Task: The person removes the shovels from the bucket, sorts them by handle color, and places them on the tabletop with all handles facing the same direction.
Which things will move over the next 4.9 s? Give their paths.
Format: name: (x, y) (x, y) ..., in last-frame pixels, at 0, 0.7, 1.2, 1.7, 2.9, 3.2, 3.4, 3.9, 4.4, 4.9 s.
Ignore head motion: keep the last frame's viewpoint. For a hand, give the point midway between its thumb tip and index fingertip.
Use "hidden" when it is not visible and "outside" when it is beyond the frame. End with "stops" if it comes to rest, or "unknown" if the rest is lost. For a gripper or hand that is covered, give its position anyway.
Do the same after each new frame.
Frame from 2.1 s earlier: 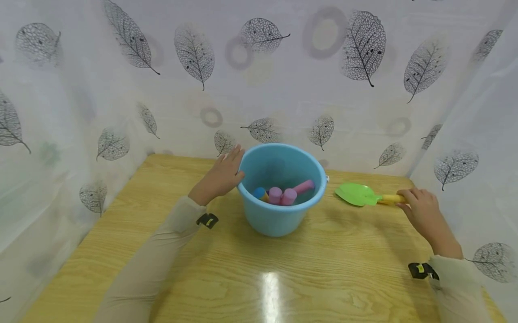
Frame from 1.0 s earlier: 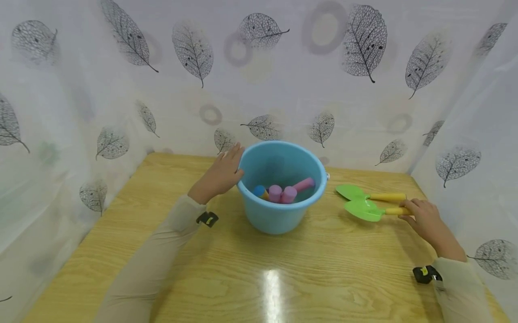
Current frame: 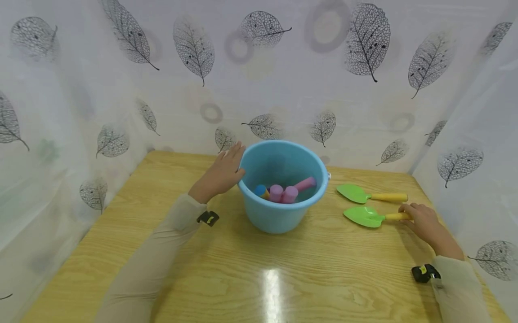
right hand: (401, 219) (392, 221) (392, 224) (392, 224) (389, 213) (387, 209) (384, 203) (371, 187) (351, 173) (314, 170)

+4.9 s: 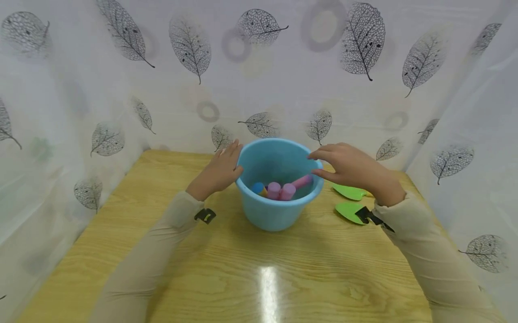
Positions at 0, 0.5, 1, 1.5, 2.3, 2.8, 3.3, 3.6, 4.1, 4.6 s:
yellow square shovel: (263, 192) (263, 192) (263, 192) (266, 188) (270, 183) (282, 177) (288, 179) (292, 181) (298, 184) (300, 179)
right hand: (311, 168) (269, 177) (254, 191) (255, 194) (265, 177) (280, 177) (293, 191) (295, 188) (300, 181) (311, 168)

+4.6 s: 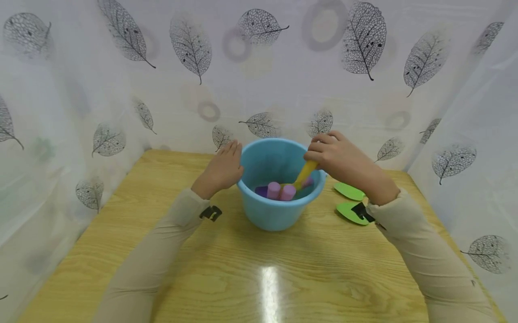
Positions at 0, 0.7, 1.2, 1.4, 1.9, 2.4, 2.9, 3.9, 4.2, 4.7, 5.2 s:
yellow square shovel: (301, 179) (297, 171) (298, 167) (297, 166) (299, 170) (305, 167) (313, 163) (354, 162) (370, 164) (377, 183) (379, 204)
right hand: (312, 168) (315, 157) (318, 155) (321, 153) (324, 153) (328, 158) (331, 163) (374, 164) (387, 165) (395, 186) (395, 207)

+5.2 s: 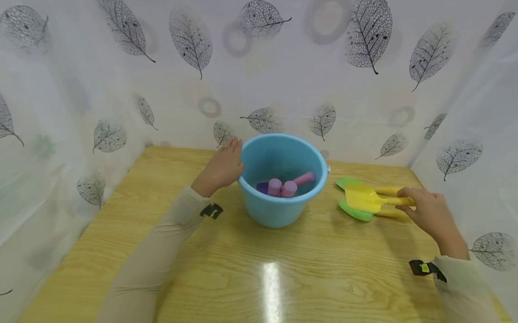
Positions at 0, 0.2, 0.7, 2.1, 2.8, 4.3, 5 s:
yellow square shovel: (382, 201) (382, 210) (384, 226) (388, 239) (385, 239) (379, 238) (379, 238)
right hand: (398, 204) (398, 212) (397, 229) (404, 242) (400, 243) (375, 180) (331, 147)

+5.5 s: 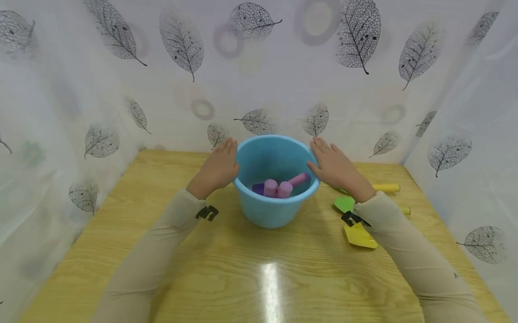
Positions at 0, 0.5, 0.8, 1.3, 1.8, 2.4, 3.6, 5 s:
purple shovel with pink handle: (292, 182) (292, 182) (292, 182) (292, 182) (292, 182) (292, 182) (294, 186) (260, 183)

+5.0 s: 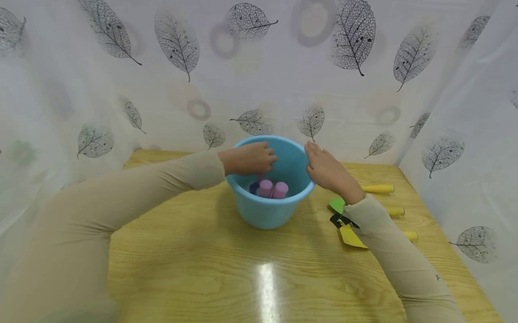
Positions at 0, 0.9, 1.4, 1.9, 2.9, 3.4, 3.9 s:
purple shovel with pink handle: (256, 183) (256, 177) (254, 173) (257, 170) (264, 162) (260, 154) (250, 146)
left hand: (263, 169) (257, 162) (257, 164) (256, 158) (252, 150) (246, 146) (232, 140)

